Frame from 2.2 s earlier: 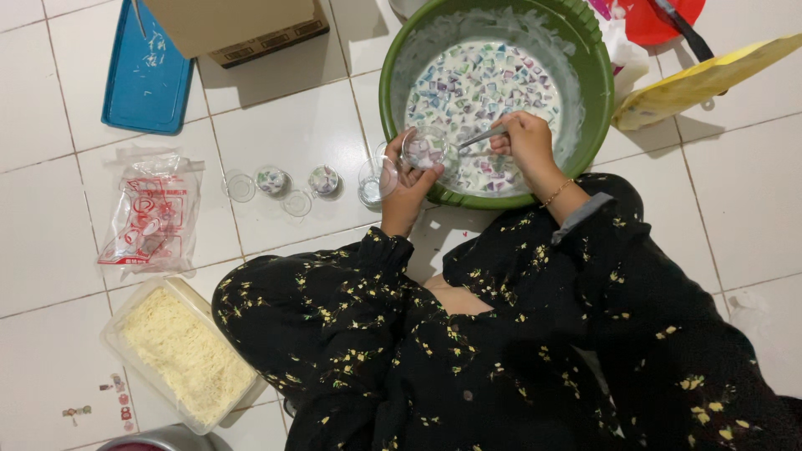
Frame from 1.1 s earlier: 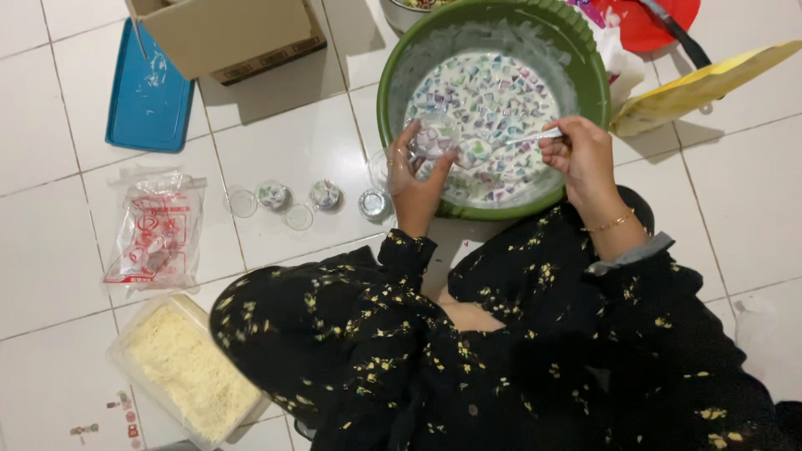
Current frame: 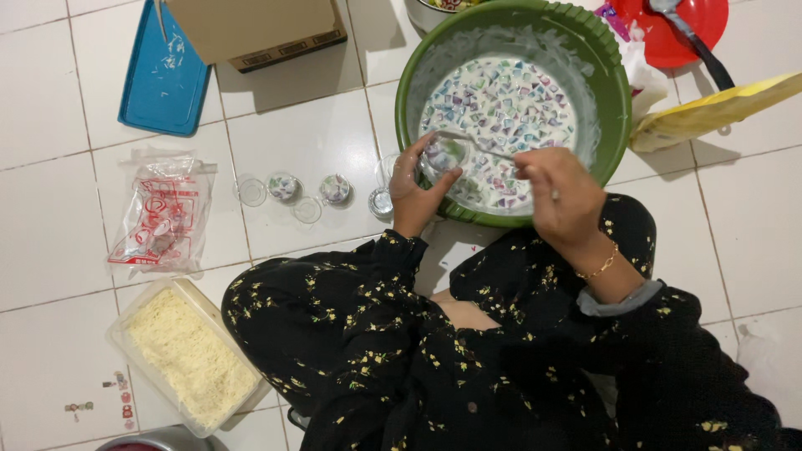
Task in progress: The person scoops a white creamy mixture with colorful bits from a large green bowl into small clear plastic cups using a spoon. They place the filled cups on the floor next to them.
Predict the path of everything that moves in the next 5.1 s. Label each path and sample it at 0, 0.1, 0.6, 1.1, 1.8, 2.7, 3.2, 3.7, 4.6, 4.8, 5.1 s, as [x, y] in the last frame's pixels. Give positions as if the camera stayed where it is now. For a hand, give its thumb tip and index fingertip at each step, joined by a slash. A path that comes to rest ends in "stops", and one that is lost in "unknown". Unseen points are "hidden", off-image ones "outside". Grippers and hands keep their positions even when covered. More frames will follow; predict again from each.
metal spoon: [489, 152] [512, 132] [492, 153] [506, 151] [534, 120] [483, 145] [481, 145] [521, 114] [525, 127] stops
small clear plastic cup with hinged lid: [440, 157] [440, 155] [439, 156] [436, 155] [440, 152] [437, 158] [437, 157] [432, 159] [276, 134] [285, 138] [289, 138]
left hand: [462, 173]/[431, 135] [458, 172]/[428, 136] [454, 172]/[425, 138] [452, 172]/[423, 138] [452, 169]/[427, 136] [455, 173]/[427, 136] [453, 175]/[427, 136] [442, 183]/[419, 146] [281, 151]/[267, 126] [285, 155]/[269, 119] [255, 138]/[223, 119]
right hand: [526, 166]/[512, 157] [573, 134]/[547, 135] [525, 137]/[511, 143] [554, 139]/[541, 140] [603, 108]/[588, 111] [530, 140]/[514, 140] [537, 140]/[519, 141] [602, 101]/[582, 108] [573, 122]/[564, 124] stops

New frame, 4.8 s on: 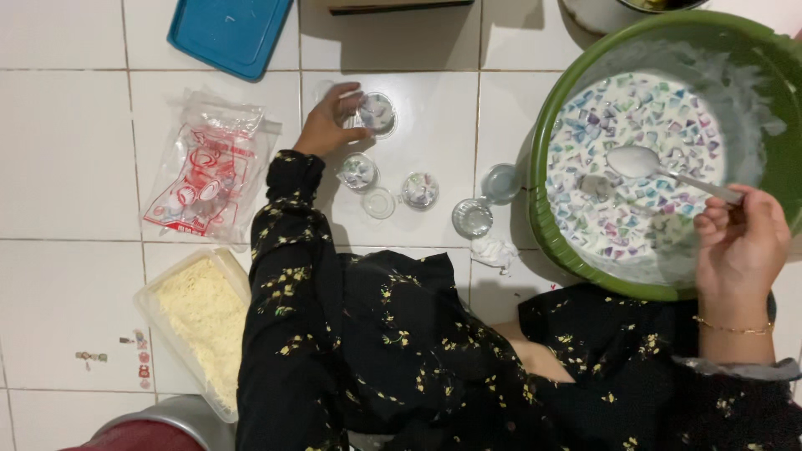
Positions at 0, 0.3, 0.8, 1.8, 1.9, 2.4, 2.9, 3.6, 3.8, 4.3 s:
metal spoon: [679, 178] [677, 172] [647, 166] [629, 184] [646, 187] [715, 184] [710, 222] [754, 221] [715, 190] [615, 186]
small clear plastic cup with hinged lid: [471, 218] [471, 218] [479, 217] [466, 209] [464, 207] [557, 202] [586, 210] [588, 210] [586, 208] [579, 192]
left hand: [371, 136]/[359, 86] [341, 108]/[302, 72] [484, 236]/[478, 187] [486, 226]/[466, 200] [481, 208]/[472, 189] [580, 240]/[559, 181] [610, 240]/[595, 188] [608, 242]/[588, 190] [602, 241]/[583, 190] [598, 226]/[577, 177]
right hand: [754, 192]/[735, 189] [752, 187]/[737, 184] [688, 165]/[670, 166] [689, 187]/[668, 182] [700, 190]/[681, 185] [800, 191]/[773, 185] [799, 214]/[766, 215] outside [784, 193]/[757, 193] [661, 177]/[640, 176]

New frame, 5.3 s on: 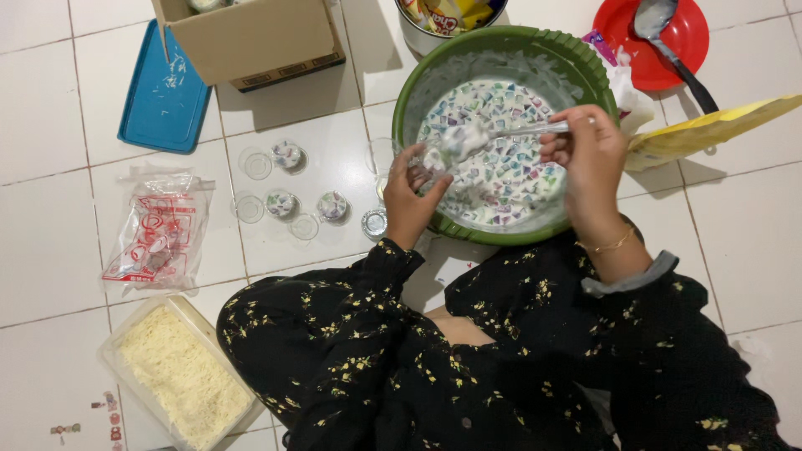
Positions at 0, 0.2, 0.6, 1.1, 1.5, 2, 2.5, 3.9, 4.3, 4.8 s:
metal spoon: [510, 133] [475, 156] [474, 170] [499, 157] [483, 161] [506, 159] [544, 127] [542, 144] [503, 145] [504, 135]
small clear plastic cup with hinged lid: [430, 163] [436, 162] [432, 164] [424, 157] [410, 130] [415, 138] [439, 153] [443, 160] stops
left hand: [451, 179]/[422, 148] [455, 181]/[427, 146] [455, 186]/[424, 149] [443, 179]/[409, 148] [427, 147]/[392, 119] [434, 153]/[402, 125] [460, 175]/[429, 138] [459, 182]/[431, 147] stops
right hand: [577, 115]/[557, 120] [516, 156]/[503, 157] [508, 187]/[495, 179] [534, 142]/[524, 150] [520, 151]/[507, 152] [552, 154]/[539, 154] [620, 115]/[599, 118] [601, 131]/[579, 138] [565, 117]/[545, 130] [562, 106]/[547, 112]

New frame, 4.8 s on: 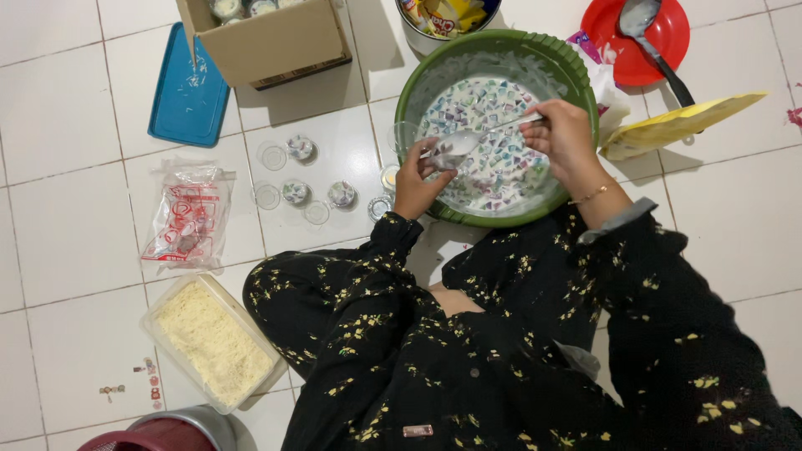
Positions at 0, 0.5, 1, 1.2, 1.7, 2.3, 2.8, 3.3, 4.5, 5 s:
metal spoon: [491, 130] [522, 138] [484, 152] [482, 156] [514, 120] [510, 135] [492, 128] [465, 152] [505, 118] [458, 162]
small clear plastic cup with hinged lid: [444, 154] [437, 155] [443, 157] [443, 161] [376, 148] [354, 131] stops
small clear plastic cup with hinged lid: hidden hidden hidden hidden [380, 204] [380, 204] [380, 204] [384, 204] [428, 155] [429, 160]
left hand: [456, 173]/[433, 140] [448, 177]/[428, 144] [450, 177]/[432, 146] [456, 181]/[437, 145] [387, 172]/[366, 139] [361, 146]/[347, 128] [389, 195]/[376, 177] [392, 221]/[375, 200] [444, 173]/[422, 140] [448, 175]/[429, 142]
right hand: [540, 106]/[528, 111] [562, 131]/[550, 134] [537, 146]/[519, 148] [529, 150]/[514, 151] [582, 113]/[564, 114] [564, 126]/[549, 128] [525, 122]/[516, 125] [497, 143]/[487, 144] [568, 98]/[552, 103] [475, 174]/[470, 167]

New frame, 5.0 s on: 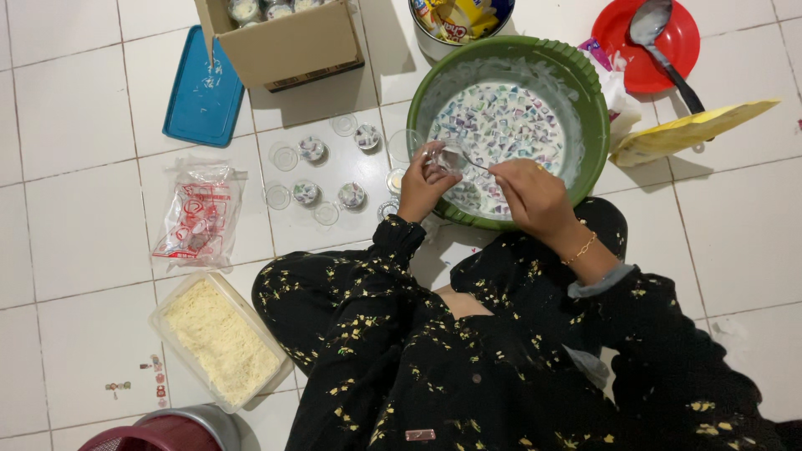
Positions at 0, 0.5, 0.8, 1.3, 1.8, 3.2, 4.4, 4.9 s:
metal spoon: [474, 164] [519, 144] [491, 167] [506, 165] [520, 133] [500, 164] [482, 149] [484, 151]
right hand: [491, 176]/[486, 169] [538, 135]/[536, 143] [516, 152]/[506, 157] [538, 157]/[527, 158] [578, 120]/[565, 120] [529, 155]/[519, 156] [524, 150]/[508, 150] [533, 147]/[518, 151]

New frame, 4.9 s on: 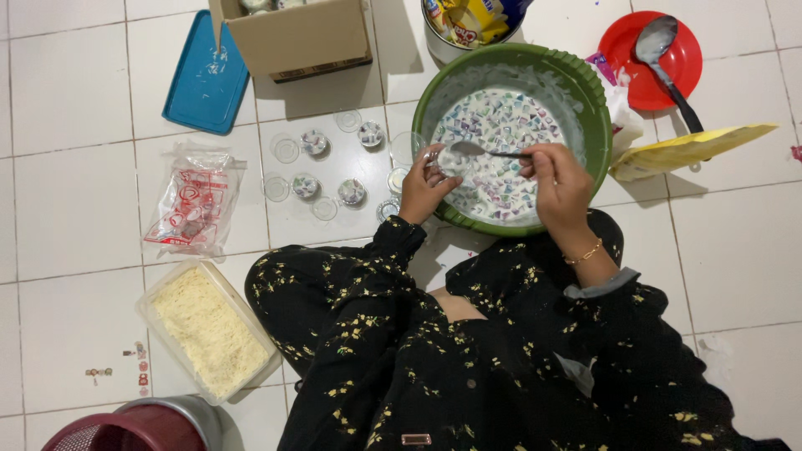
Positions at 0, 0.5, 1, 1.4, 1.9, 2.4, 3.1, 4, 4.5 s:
metal spoon: [491, 153] [502, 144] [498, 137] [473, 150] [319, 176] [313, 177] [440, 144] [514, 150] [482, 165]
small clear plastic cup with hinged lid: [452, 160] [457, 166] [433, 174] [323, 185] [241, 223] [267, 221] [275, 219] stops
left hand: [460, 180]/[443, 148] [470, 188]/[447, 153] [452, 199]/[425, 154] [332, 208]/[304, 181] [254, 235]/[225, 218] [270, 238]/[251, 218] [322, 218]/[315, 203] [402, 227]/[389, 196] [403, 225]/[386, 205]
right hand: [540, 152]/[524, 155] [563, 130]/[543, 135] [574, 122]/[554, 126] [523, 150]/[512, 151] [362, 171]/[350, 171] [355, 171]/[344, 169] [492, 153]/[479, 146] [546, 149]/[537, 146] [510, 155]/[497, 156]

